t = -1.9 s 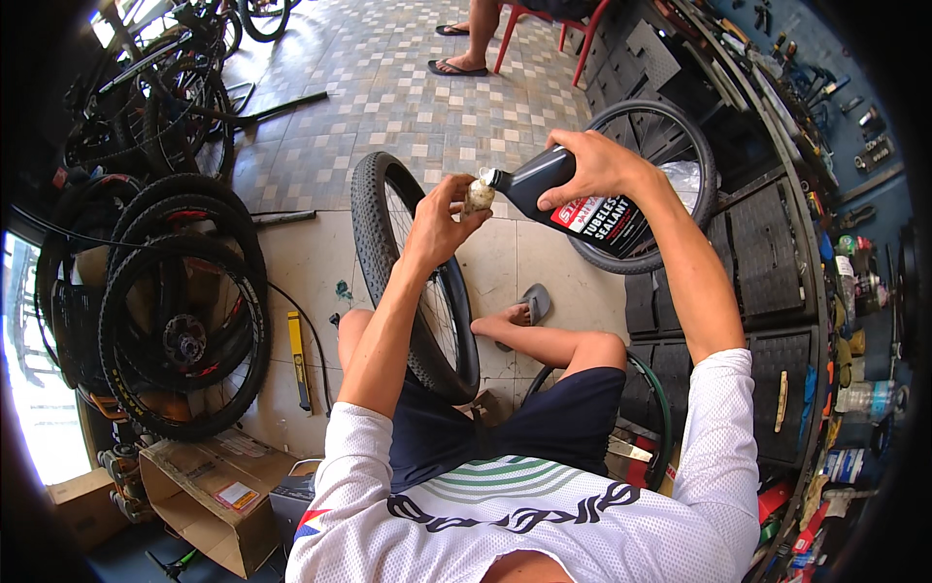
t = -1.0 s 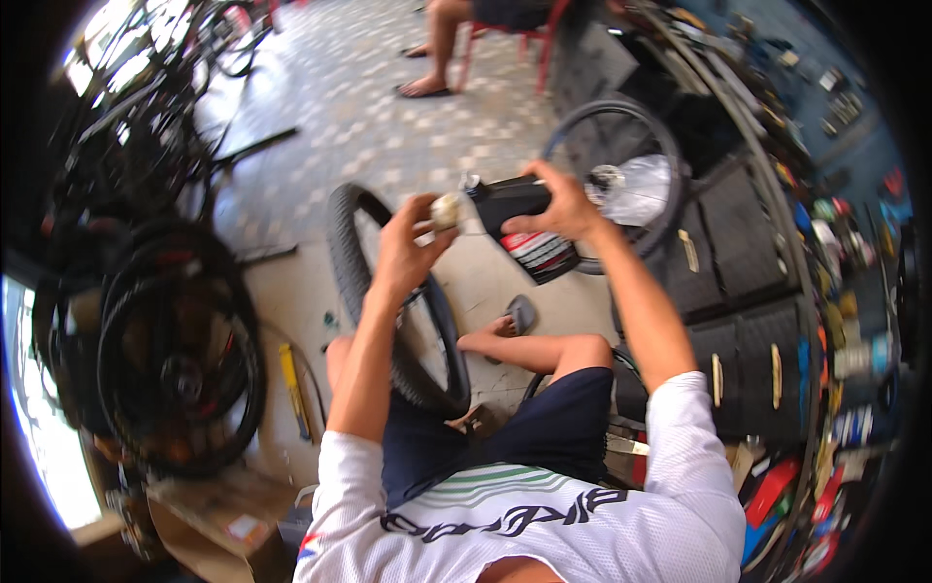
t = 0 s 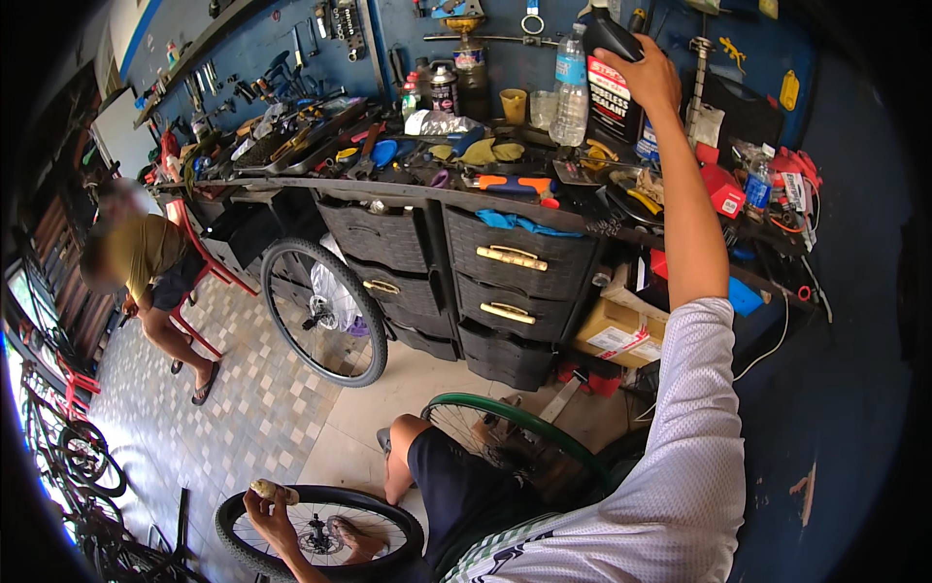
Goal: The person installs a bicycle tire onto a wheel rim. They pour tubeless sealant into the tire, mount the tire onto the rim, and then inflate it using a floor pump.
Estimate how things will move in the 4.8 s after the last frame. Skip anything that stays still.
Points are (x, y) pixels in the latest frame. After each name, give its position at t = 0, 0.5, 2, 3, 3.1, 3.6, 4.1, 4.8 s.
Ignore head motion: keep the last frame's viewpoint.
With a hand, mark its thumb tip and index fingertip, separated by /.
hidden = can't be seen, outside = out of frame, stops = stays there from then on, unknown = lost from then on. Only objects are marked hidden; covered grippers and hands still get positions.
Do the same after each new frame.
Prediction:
black tubeless sealant bottle: (612, 79) (624, 107) (610, 137) (610, 137) (610, 137) hidden hidden hidden
small translucent measuring bottle: (272, 491) (273, 489) (259, 496) (325, 484) (340, 485) (374, 500) (380, 500) (385, 503)
left hand: (278, 492)/(259, 484) (277, 491)/(258, 486) (276, 497)/(248, 492) (274, 528)/(245, 541) (279, 520)/(248, 535) (305, 540)/(265, 542) (316, 546)/(277, 555) (311, 544)/(271, 553)
right hand: (596, 55)/(630, 40) (612, 90)/(643, 77) (295, 475)/(259, 447) (328, 494)/(322, 479) (344, 494)/(340, 481) (375, 507)/(378, 496) (377, 507)/(387, 498) (381, 508)/(392, 499)

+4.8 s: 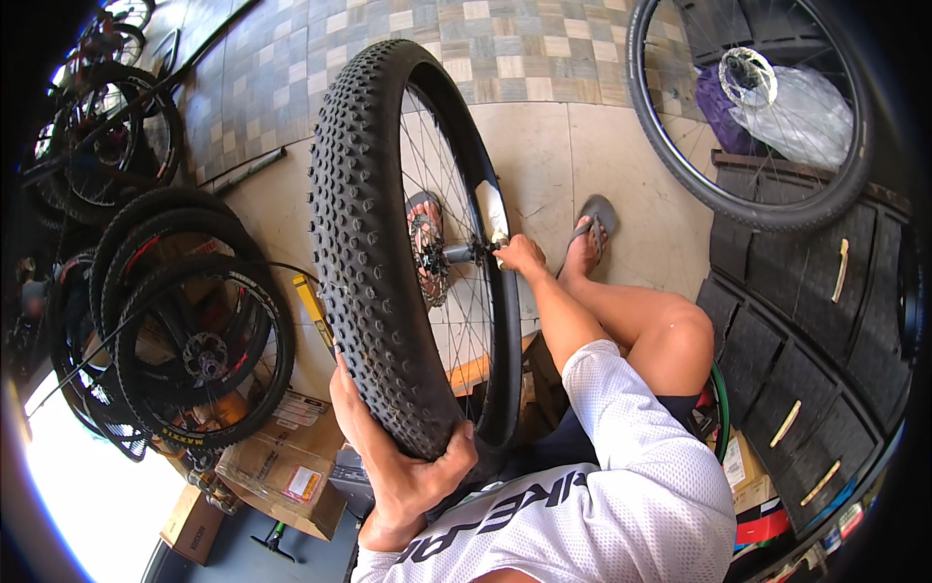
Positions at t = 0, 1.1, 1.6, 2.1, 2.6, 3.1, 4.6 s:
small translucent measuring bottle: (501, 248) (503, 272) (504, 272) (503, 272) (503, 257) (505, 270) hidden
bicycle wheel with knobby black Terra Trail tire: (419, 255) (425, 257) (426, 257) (425, 258) (420, 258) (424, 256) (497, 305)
left hand: (457, 436)/(343, 373) (449, 421)/(343, 354) (449, 422)/(344, 353) (446, 420)/(341, 354) (444, 417)/(335, 354) (444, 412)/(336, 345) (481, 287)/(374, 199)
right hand: (493, 252)/(510, 250) (496, 273)/(515, 274) (497, 272)/(515, 275) (497, 273)/(515, 274) (495, 260)/(514, 258) (502, 277)/(518, 270) unknown

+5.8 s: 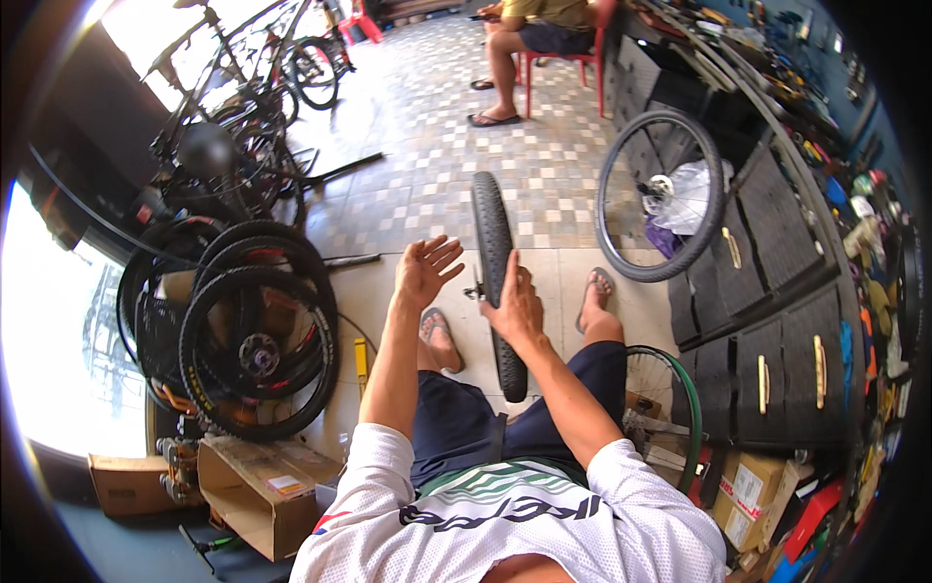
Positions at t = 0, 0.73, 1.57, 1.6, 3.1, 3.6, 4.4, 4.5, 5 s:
bicycle wheel with knobby black Terra Trail tire: (498, 287) (487, 271) (490, 249) (490, 249) (494, 248) (492, 252) (487, 256) (485, 254) (457, 284)
left hand: (420, 240)/(446, 236) (428, 245)/(445, 188) (446, 223)/(448, 202) (447, 223)/(449, 203) (431, 228)/(427, 210) (420, 229)/(416, 212) (401, 237)/(394, 222) (399, 236)/(392, 221) (384, 224)/(388, 211)
right hand: (484, 303)/(521, 248) (487, 282)/(503, 224) (531, 244)/(540, 224) (533, 242)/(541, 224) (569, 259)/(584, 245) (580, 278)/(592, 262) (585, 291)/(594, 276) (579, 290)/(589, 278) (549, 336)/(548, 355)

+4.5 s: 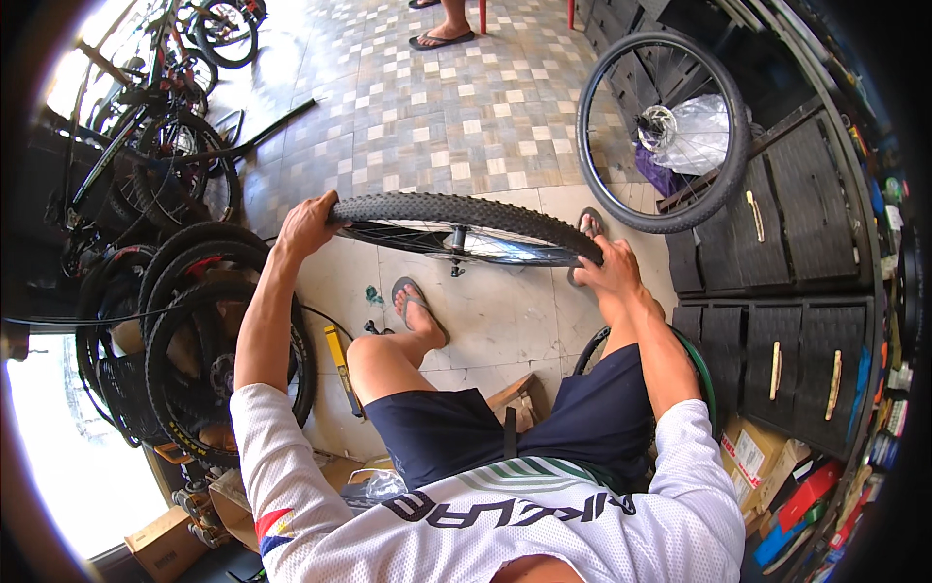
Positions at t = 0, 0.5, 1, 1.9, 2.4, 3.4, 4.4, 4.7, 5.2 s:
bicycle wheel with knobby black Terra Trail tire: (463, 230) (431, 266) (426, 278) (391, 125) (363, 8) (293, 150) (388, 277) (388, 327) (379, 363)
left hand: (346, 222)/(333, 204) (325, 207)/(326, 191) (354, 183)/(315, 183) outside unknown
right hand: (583, 260)/(595, 246) (548, 312)/(545, 326) (519, 345)/(504, 354) (526, 248)/(508, 254) (562, 179)/(526, 183) (686, 134)/(651, 123) (743, 141)/(712, 122) (780, 146)/(750, 90) (802, 115)/(779, 45)

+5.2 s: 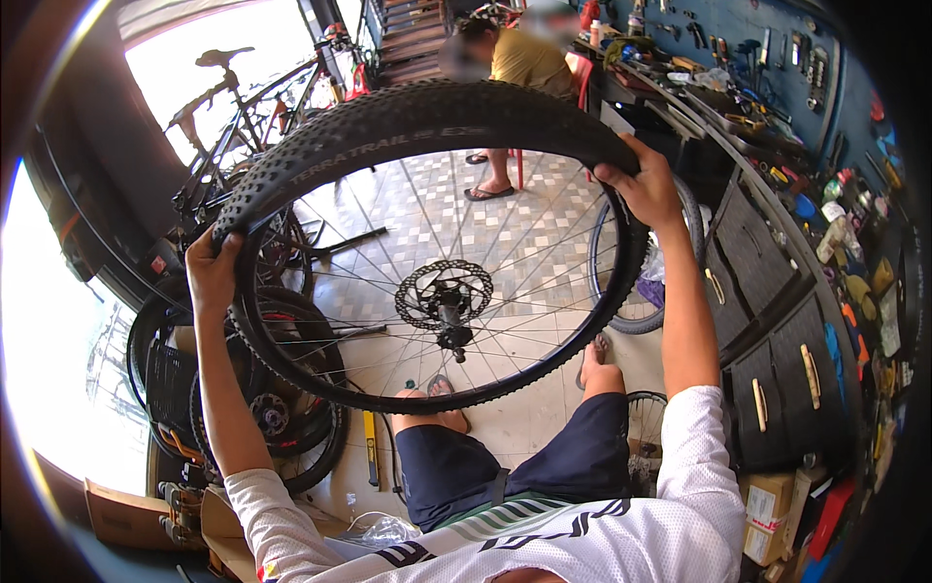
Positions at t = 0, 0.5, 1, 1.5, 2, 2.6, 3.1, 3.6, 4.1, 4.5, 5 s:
bicycle wheel with knobby black Terra Trail tire: (441, 270) (441, 273) (438, 274) (427, 279) (431, 280) (436, 282) (435, 289) (415, 285) (429, 290) (424, 290) (439, 288)
left hand: (240, 232)/(237, 224) (251, 211)/(247, 202) (252, 199)/(238, 181) (471, 142)/(420, 67) (486, 113)/(439, 108) (481, 91)/(440, 103) (385, 84)/(389, 76) (285, 210)/(268, 209) (325, 186)/(312, 190) (323, 178)/(308, 182) (359, 156)/(333, 178)
right hand: (590, 169)/(598, 147) (595, 162)/(593, 150) (565, 139)/(578, 133) (557, 137)/(571, 138) (540, 132)/(551, 123) (483, 101)/(506, 97) (493, 113)/(509, 102) (533, 122)/(541, 117) (344, 184)/(355, 125) (340, 164)/(377, 144) (362, 118)/(394, 124)

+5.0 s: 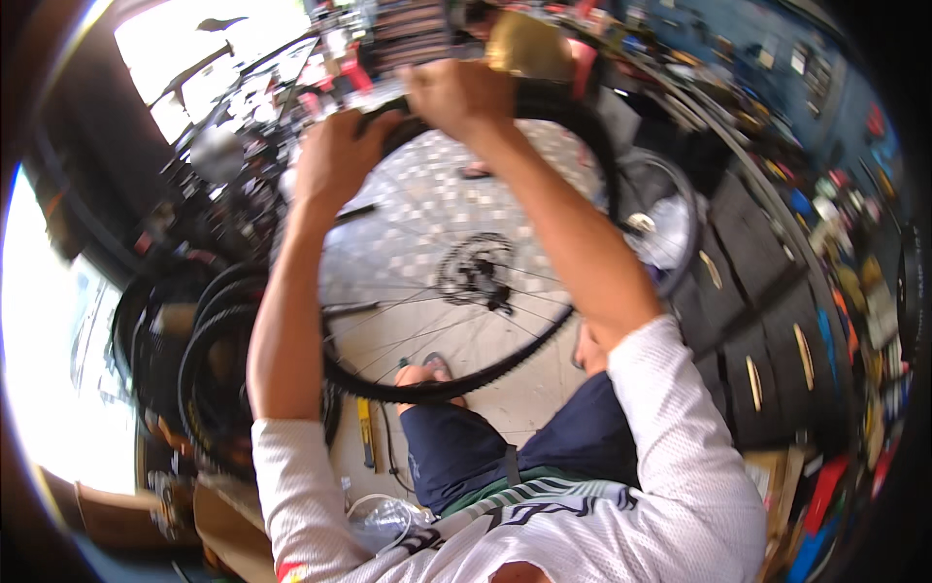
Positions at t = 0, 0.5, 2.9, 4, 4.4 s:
bicycle wheel with knobby black Terra Trail tire: (466, 255) (498, 254) (532, 293) (511, 306) (510, 305)
left hand: (393, 115)/(357, 138) (426, 125)/(397, 135) (515, 285)/(506, 259) (490, 313)/(483, 309) (491, 309)/(482, 305)
right hand: (396, 77)/(423, 87) (557, 115)/(569, 104) unknown

